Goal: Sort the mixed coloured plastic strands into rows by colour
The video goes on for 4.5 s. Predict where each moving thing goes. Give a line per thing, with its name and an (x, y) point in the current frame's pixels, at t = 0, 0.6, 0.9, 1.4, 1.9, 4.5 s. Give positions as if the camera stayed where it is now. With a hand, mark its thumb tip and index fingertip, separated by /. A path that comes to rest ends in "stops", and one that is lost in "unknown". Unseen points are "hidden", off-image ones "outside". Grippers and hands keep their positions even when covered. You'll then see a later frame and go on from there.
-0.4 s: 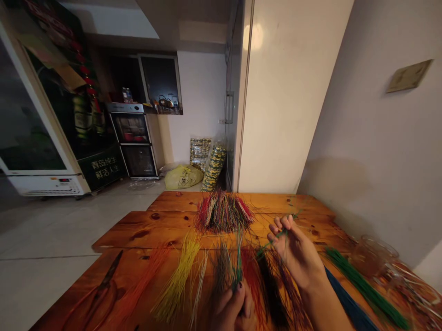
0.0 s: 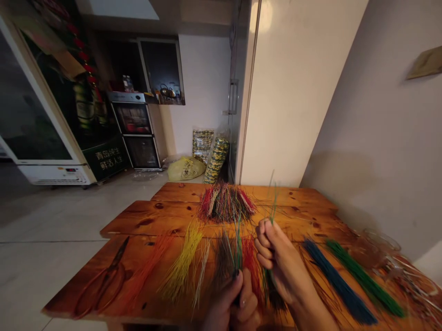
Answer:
bunch of green and grey-green plastic strands: (238, 262) (242, 257) (242, 258) (243, 256) (244, 259) (228, 274)
small bunch of green plastic strands: (271, 223) (262, 238) (267, 230) (281, 206) (270, 229) (328, 246)
left hand: (241, 275)/(240, 305) (242, 268)/(242, 298) (243, 265)/(245, 293) (247, 265)/(251, 291) (248, 268)/(253, 293) (237, 286)/(234, 311)
right hand: (265, 224)/(261, 237) (242, 239)/(247, 248) (249, 231)/(255, 242) (263, 206)/(262, 213) (253, 232)/(258, 239) (309, 253)/(309, 252)

